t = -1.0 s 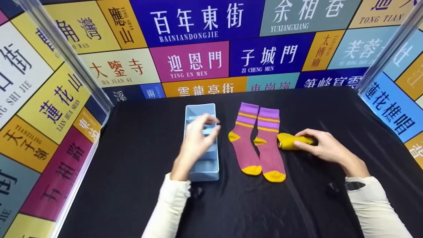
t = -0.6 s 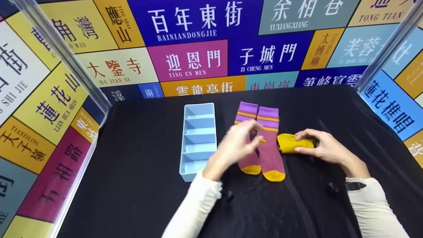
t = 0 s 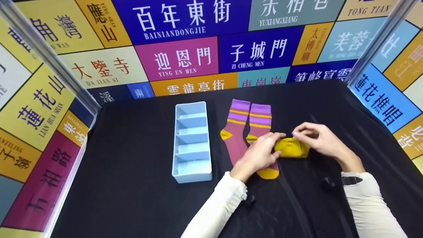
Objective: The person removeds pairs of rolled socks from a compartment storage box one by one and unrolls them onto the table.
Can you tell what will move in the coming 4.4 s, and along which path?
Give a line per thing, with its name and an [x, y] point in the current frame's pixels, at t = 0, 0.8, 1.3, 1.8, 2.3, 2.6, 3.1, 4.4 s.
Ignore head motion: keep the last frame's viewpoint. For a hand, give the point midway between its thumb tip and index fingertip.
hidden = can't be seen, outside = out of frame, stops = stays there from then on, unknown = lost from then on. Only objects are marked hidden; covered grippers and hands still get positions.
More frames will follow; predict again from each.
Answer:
yellow sock with striped cuff: [292, 147] [297, 155] [297, 157] [296, 155] [296, 155] [296, 153] [295, 150] [293, 145]
yellow sock with striped cuff: [288, 147] [293, 155] [292, 155] [290, 152] [289, 151] [288, 148] [286, 146] [285, 142]
left hand: [287, 141] [296, 162] [297, 172] [296, 172] stops
right hand: [298, 133] [296, 144] [295, 141] [294, 133] [292, 132] [293, 128] [290, 124] [289, 116]

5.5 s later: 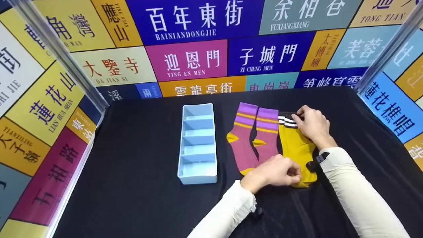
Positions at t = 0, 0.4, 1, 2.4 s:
yellow sock with striped cuff: [298, 147] [298, 147] [300, 148] [321, 149]
left hand: [303, 176] [303, 176] [300, 178] [326, 189]
right hand: [299, 113] [301, 116] [308, 125] [326, 124]

